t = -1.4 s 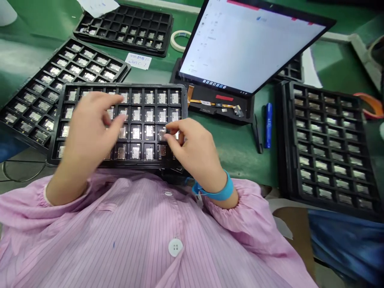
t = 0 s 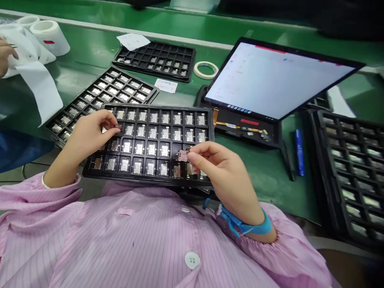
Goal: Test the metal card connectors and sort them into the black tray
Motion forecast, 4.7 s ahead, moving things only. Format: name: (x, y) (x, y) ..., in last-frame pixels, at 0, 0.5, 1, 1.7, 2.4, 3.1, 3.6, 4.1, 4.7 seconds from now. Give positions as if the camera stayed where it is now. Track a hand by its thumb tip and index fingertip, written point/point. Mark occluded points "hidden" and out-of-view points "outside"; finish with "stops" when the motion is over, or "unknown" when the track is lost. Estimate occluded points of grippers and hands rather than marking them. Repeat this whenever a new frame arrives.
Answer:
black compartment tray: (151, 145) (151, 145) (151, 145) (151, 145) (151, 145) (150, 145) (149, 148) (160, 147) (206, 157)
metal card connector: (116, 130) (164, 174) (166, 175) (164, 173) (120, 128) (117, 128) stops
metal card connector: (183, 156) (173, 175) (178, 176) (174, 176) (179, 153) (241, 153) stops
left hand: (120, 130)/(116, 128) (168, 169)/(159, 163) (165, 169)/(159, 165) (162, 167)/(158, 162) (121, 125)/(117, 122) (98, 128)/(87, 127) (97, 130)/(91, 132) (102, 129)/(96, 126) (151, 136)/(140, 130)
right hand: (186, 151)/(189, 157) (181, 173)/(187, 178) (181, 172)/(188, 178) (174, 169)/(184, 177) (179, 150)/(185, 156) (217, 153)/(223, 151) (212, 155)/(216, 156) (229, 156)/(231, 150) (267, 177)/(276, 174)

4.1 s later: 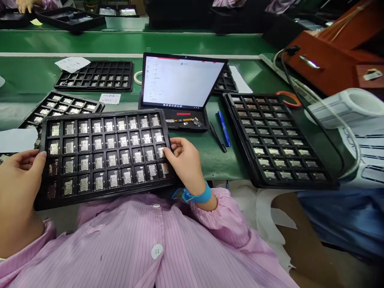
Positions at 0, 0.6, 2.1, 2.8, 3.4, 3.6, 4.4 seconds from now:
black compartment tray: (106, 157) (151, 153) stops
metal card connector: (84, 145) (84, 145) (129, 145) (147, 158) stops
metal card connector: (98, 143) (98, 143) (145, 144) (156, 163) (164, 161) (163, 160) (160, 160)
left hand: (46, 155)/(43, 154) (100, 148)/(93, 145) (130, 141)/(128, 140) (151, 158)/(150, 151) (147, 154)/(147, 150) stops
right hand: (167, 148)/(170, 142) (201, 156)/(209, 151) (144, 142)/(143, 136) (159, 153)/(161, 155) (162, 152)/(170, 160) stops

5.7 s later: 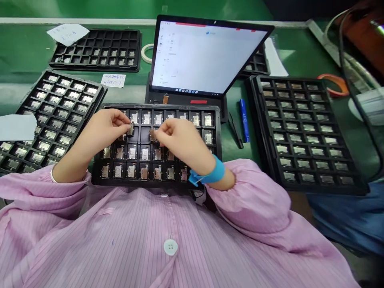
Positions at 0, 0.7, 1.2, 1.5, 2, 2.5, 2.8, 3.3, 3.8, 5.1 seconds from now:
metal card connector: (184, 137) (184, 137) (184, 137) (184, 137) (184, 137) (184, 137) (184, 137) (184, 137) (184, 137) (195, 149)
metal card connector: (158, 136) (158, 136) (164, 141) (172, 157) (171, 160) (171, 159) (170, 159) (159, 134) hidden hidden
metal card connector: (171, 137) (171, 137) (174, 143) (182, 157) (185, 161) (185, 160) (184, 159) (173, 135) hidden hidden
metal card connector: (197, 137) (197, 137) (197, 137) (197, 137) (197, 137) (197, 137) (197, 137) (197, 137) (197, 137) (210, 152)
left hand: (134, 127)/(131, 125) (159, 139)/(156, 132) (166, 136)/(162, 134) (174, 153)/(168, 149) (167, 157)/(164, 152) (168, 156)/(165, 151) (169, 157)/(164, 152) (157, 132)/(159, 129) (184, 140)/(181, 135) (199, 147)/(193, 140)
right hand: (156, 131)/(160, 139) (175, 138)/(172, 134) (179, 140)/(185, 127) (186, 151)/(193, 132) (191, 155)/(195, 130) (190, 154)/(195, 130) (189, 156)/(193, 132) (181, 134)/(179, 119) (202, 139)/(197, 137) (219, 147)/(225, 133)

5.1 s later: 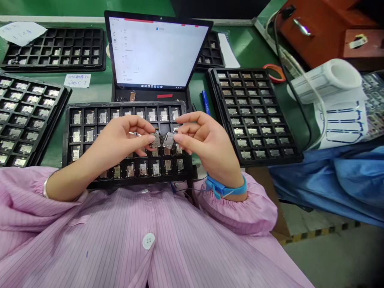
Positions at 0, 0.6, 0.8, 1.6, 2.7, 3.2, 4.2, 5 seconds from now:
metal card connector: (155, 140) (149, 153) (150, 154) (149, 152) (154, 130) (153, 134) stops
metal card connector: (169, 141) (157, 155) (158, 155) (161, 151) (177, 132) (165, 134) stops
metal card connector: hidden (174, 131) (174, 131) (174, 131) (174, 131) (174, 131) (175, 134) (143, 160)
metal card connector: (77, 118) (77, 118) (77, 118) (77, 118) (77, 118) (79, 118) (84, 119) (134, 159)
left hand: (157, 137)/(153, 132) (156, 153)/(146, 145) (156, 154)/(147, 145) (147, 150)/(142, 143) (150, 131)/(153, 128) (94, 101)/(93, 99) (84, 119)/(82, 115) (132, 159)/(132, 150)
right hand: (172, 135)/(178, 122) (160, 152)/(167, 153) (157, 153)/(168, 158) (163, 144)/(174, 154) (177, 127)/(180, 130) (178, 133)/(180, 132) (177, 132)/(182, 120) (151, 152)/(152, 122)

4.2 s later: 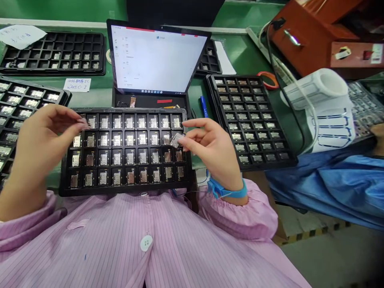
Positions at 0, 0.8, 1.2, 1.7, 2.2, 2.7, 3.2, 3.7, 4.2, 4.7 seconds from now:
metal card connector: (176, 141) (146, 169) (146, 167) (147, 167) (146, 166) (176, 137) stops
metal card connector: (84, 124) (134, 167) (134, 166) (135, 165) (134, 165) (71, 116) (80, 121) hidden hidden hidden
metal card connector: (92, 122) (92, 122) (92, 122) (92, 122) (92, 122) (92, 122) (92, 122) (92, 122) (89, 124) (103, 143)
metal card connector: (104, 122) (104, 122) (104, 122) (104, 122) (104, 122) (104, 122) (104, 122) (104, 122) (103, 123) (121, 139)
left hand: (84, 125)/(83, 120) (134, 166)/(134, 157) (134, 166)/(134, 156) (135, 166)/(135, 155) (135, 166)/(136, 154) (72, 116)/(72, 109) (76, 119)/(79, 117) (97, 129)/(91, 117) (96, 132)/(88, 120) (103, 137)/(102, 131)
right hand: (178, 138)/(182, 126) (154, 160)/(155, 130) (153, 159)/(155, 129) (153, 158)/(155, 131) (152, 159)/(152, 132) (184, 134)/(182, 120) (179, 130)/(180, 119) (112, 122)/(109, 121) (111, 121)/(102, 119) (124, 134)/(126, 135)

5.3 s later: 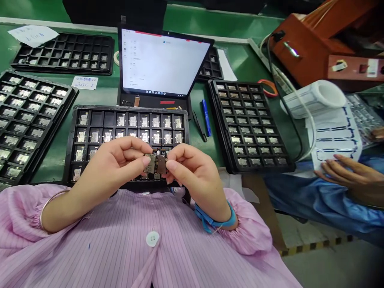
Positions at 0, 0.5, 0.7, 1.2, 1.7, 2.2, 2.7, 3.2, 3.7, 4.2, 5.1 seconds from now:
metal card connector: (150, 163) (154, 165) (154, 165) (156, 163) (157, 164) (159, 165) (160, 165) (158, 167) (90, 109) (96, 117) hidden
metal card connector: (161, 165) (167, 168) (167, 167) (168, 165) (169, 167) (170, 167) (171, 167) (167, 169) (124, 114) (109, 117) hidden
left hand: (154, 157)/(152, 154) (156, 159)/(156, 155) (155, 161)/(156, 156) (154, 158)/(158, 154) (155, 160)/(159, 155) (159, 160)/(160, 155) (162, 162)/(163, 156) (164, 164)/(159, 159) (93, 107)/(91, 107) (99, 113)/(98, 109) (123, 127)/(120, 116)
right hand: (163, 159)/(170, 166) (170, 163)/(179, 174) (169, 164)/(177, 173) (169, 162)/(179, 171) (171, 162)/(180, 174) (172, 164)/(181, 175) (173, 164)/(182, 175) (169, 165)/(179, 176) (127, 111)/(135, 119) (124, 98)/(131, 103) (137, 120)/(133, 117)

